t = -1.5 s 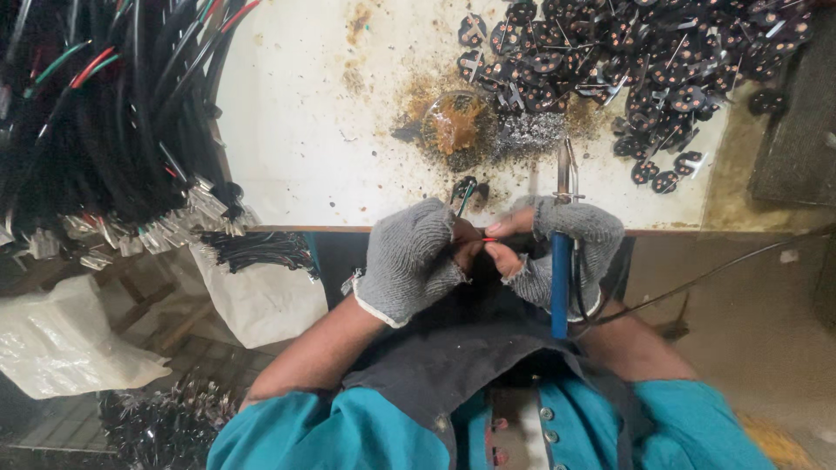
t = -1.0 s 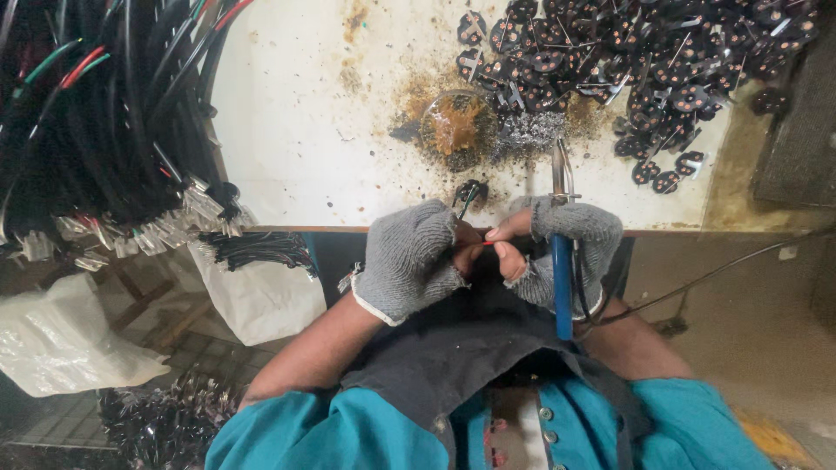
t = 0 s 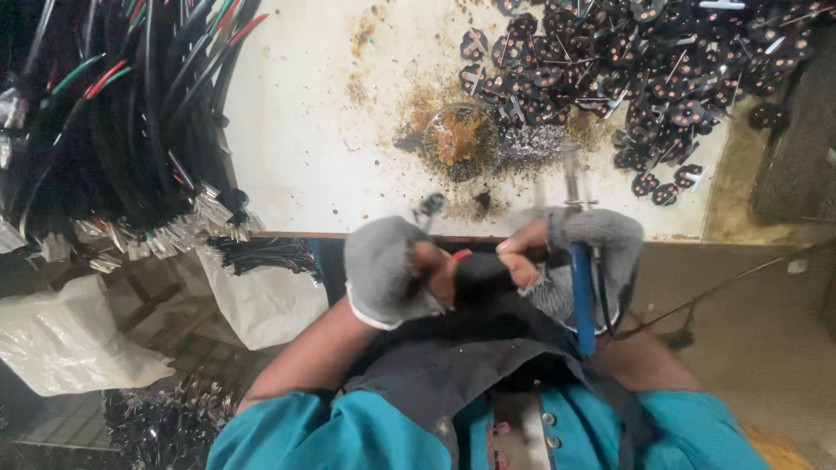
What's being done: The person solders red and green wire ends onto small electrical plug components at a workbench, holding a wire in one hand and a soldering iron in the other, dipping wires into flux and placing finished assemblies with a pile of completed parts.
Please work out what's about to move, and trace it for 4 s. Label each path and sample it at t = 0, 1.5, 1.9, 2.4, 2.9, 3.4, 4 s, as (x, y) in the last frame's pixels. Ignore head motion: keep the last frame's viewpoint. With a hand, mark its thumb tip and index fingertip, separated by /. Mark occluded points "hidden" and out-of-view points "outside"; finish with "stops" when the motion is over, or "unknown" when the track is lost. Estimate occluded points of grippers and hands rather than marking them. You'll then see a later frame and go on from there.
blue-handled soldering iron: (579, 255) (570, 233) (565, 256) (521, 239) (529, 235) (532, 250) (523, 284)
black cable with red and green wires and round plug disc: (428, 238) (381, 142) (452, 254) (459, 223) (465, 214) stops
left hand: (451, 241)/(436, 247) (408, 157)/(395, 167) (464, 287)/(446, 281) (458, 254)/(449, 236) (458, 236)/(453, 218) (462, 216)/(456, 207) (466, 217)/(454, 216)
right hand: (505, 248)/(510, 241) (505, 213)/(515, 211) (494, 265)/(497, 226) (485, 227)/(483, 204) (491, 228)/(495, 216) (482, 266)/(498, 227) (503, 286)/(500, 265)

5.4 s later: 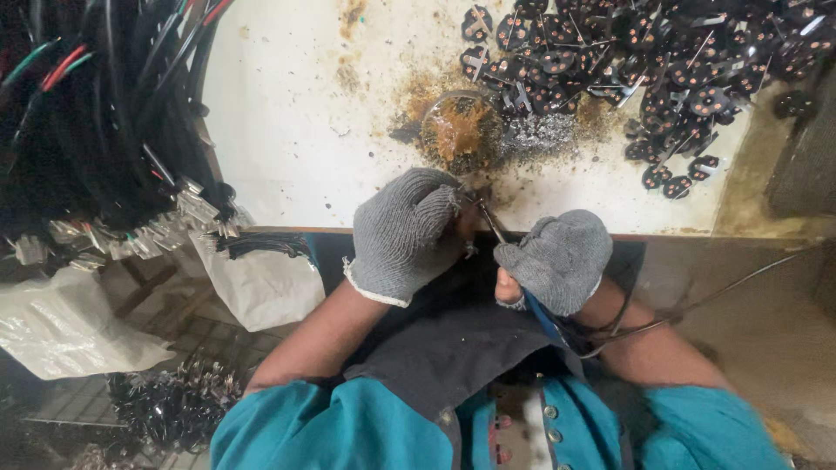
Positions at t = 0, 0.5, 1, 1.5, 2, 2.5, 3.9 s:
blue-handled soldering iron: (524, 281) (525, 279) (670, 255) (709, 209) (590, 230) (534, 232) (565, 230)
round black plug disc: (656, 176) (656, 176) (656, 176) (648, 169) (546, 191) (491, 200) (488, 203)
right hand: (505, 276)/(503, 257) (510, 275)/(515, 265) (614, 250)/(630, 229) (645, 186)/(663, 188) (551, 200)/(563, 208) (492, 205)/(500, 203) (502, 204)/(506, 194)

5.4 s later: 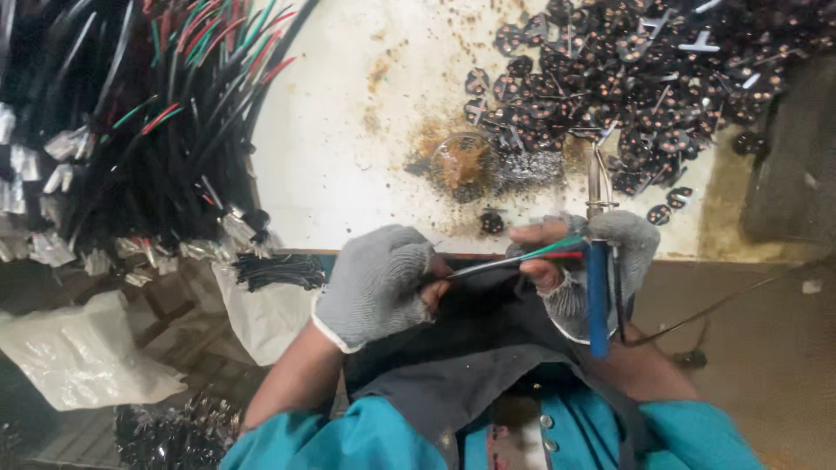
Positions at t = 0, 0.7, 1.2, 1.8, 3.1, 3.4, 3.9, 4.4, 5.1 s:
blue-handled soldering iron: (598, 251) (569, 258) (586, 282) (573, 260) (547, 242) (534, 249) (543, 286) (537, 297) (530, 303)
black cable with red and green wires: (503, 262) (484, 268) (476, 271) (476, 260) (408, 194) (413, 219) (468, 238) stops
left hand: (432, 285)/(427, 273) (470, 291)/(469, 270) (483, 279)/(485, 270) (484, 269)/(475, 260) (432, 194)/(410, 195) (437, 213)/(422, 215) (463, 263)/(463, 236) (465, 257)/(461, 237) (466, 249)/(468, 231)
right hand: (513, 253)/(523, 237) (503, 264)/(505, 260) (499, 288)/(517, 275) (500, 264)/(509, 258) (490, 239)/(519, 230) (485, 241)/(506, 231) (500, 300)/(521, 252) (511, 299)/(520, 280) (515, 288)/(510, 289)

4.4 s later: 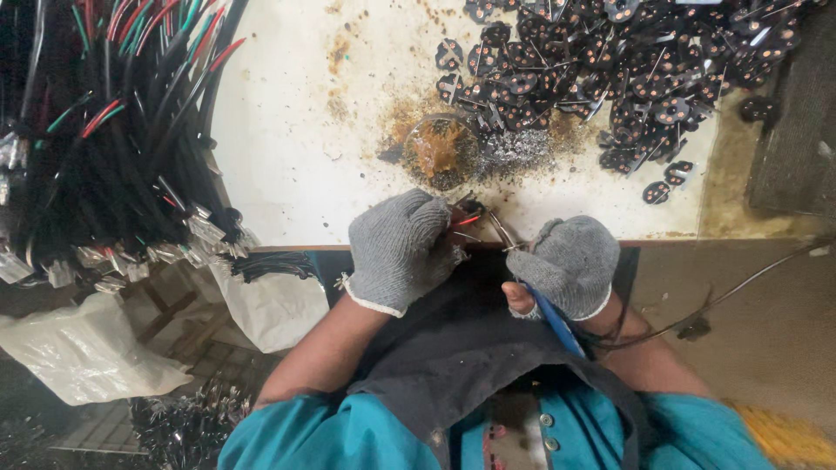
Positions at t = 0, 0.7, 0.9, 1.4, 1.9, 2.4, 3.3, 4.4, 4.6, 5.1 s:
blue-handled soldering iron: (532, 281) (526, 285) (529, 286) (533, 282) (524, 287) (539, 282) (550, 224) (577, 230) (567, 239) (569, 244)
round black plug disc: (470, 209) (470, 209) (470, 209) (470, 209) (470, 209) (470, 209) (464, 212) (489, 224) (467, 204) (448, 208)
black cable with red and green wires: (458, 223) (461, 225) (463, 224) (462, 220) (464, 224) (464, 222) (464, 226) (477, 246) (470, 247) (465, 252)
left hand: (453, 243)/(447, 223) (453, 236)/(454, 218) (456, 238)/(455, 218) (456, 237)/(447, 223) (458, 237)/(453, 219) (454, 235)/(455, 213) (460, 238)/(448, 226) (478, 260)/(475, 248) (478, 264)/(474, 254) (478, 264)/(465, 258)
right hand: (505, 283)/(513, 264) (510, 270)/(505, 272) (515, 254)/(511, 256) (519, 277)/(512, 256) (513, 286)/(502, 265) (515, 280)/(516, 261) (502, 230)/(498, 217) (500, 252)/(508, 242) (492, 251)/(500, 245) (493, 257)/(503, 251)

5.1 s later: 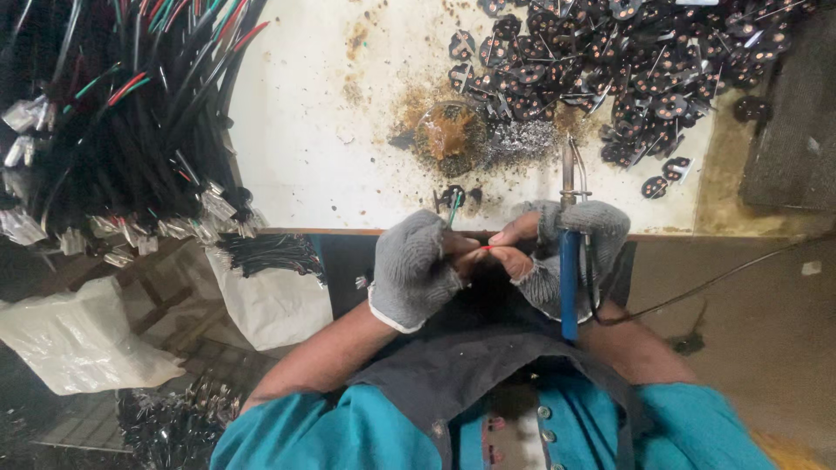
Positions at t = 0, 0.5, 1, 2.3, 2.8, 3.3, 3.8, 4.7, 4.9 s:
blue-handled soldering iron: (570, 238) (576, 221) (571, 222) (526, 227) (531, 227) (524, 228) (529, 246) (525, 291) (527, 290)
round black plug disc: (453, 197) (391, 125) (393, 120) (483, 213) (474, 207) stops
black cable with red and green wires: (468, 243) (389, 171) (395, 169) (462, 226) (464, 215) stops
left hand: (480, 255)/(468, 248) (418, 169)/(403, 174) (419, 169)/(405, 172) (459, 261)/(452, 242) (456, 238)/(454, 215) (457, 236)/(452, 212) (465, 217)/(456, 208) (464, 230)/(457, 216) (466, 225)/(460, 208)
right hand: (495, 249)/(504, 243) (511, 199)/(519, 202) (507, 204)/(519, 206) (485, 220)/(480, 205) (476, 237)/(486, 207) (492, 221)/(500, 216) (482, 258)/(499, 220) (511, 294)/(518, 283) (510, 297)/(511, 276)

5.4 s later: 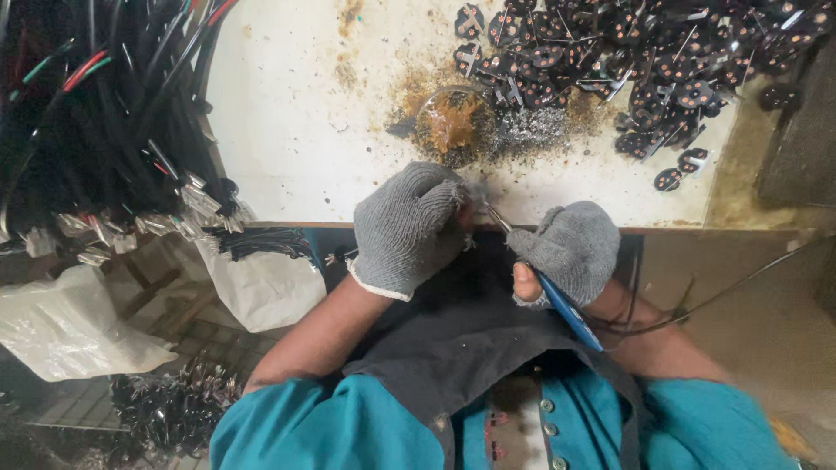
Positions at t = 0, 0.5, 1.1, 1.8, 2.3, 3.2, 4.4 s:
blue-handled soldering iron: (537, 274) (521, 273) (535, 271) (565, 234) (614, 250) (554, 205) (568, 225)
round black plug disc: (473, 196) (475, 192) (476, 190) (477, 191) (476, 192) (478, 192) (505, 205)
black cable with red and green wires: (464, 202) (465, 199) (467, 197) (466, 196) (464, 199) (469, 199) (450, 217)
round black plug disc: (667, 180) (667, 180) (667, 180) (667, 180) (667, 180) (523, 167) (480, 190)
left hand: (467, 210)/(463, 199) (463, 213)/(459, 201) (471, 207)/(461, 200) (469, 206)/(462, 198) (468, 202)/(460, 201) (471, 203)/(460, 201) (424, 255)/(425, 212)
right hand: (516, 272)/(513, 240) (504, 274)/(517, 277) (514, 264)/(518, 247) (513, 227)/(507, 213) (559, 210)/(563, 191) (529, 185)/(530, 173) (486, 221)/(510, 186)

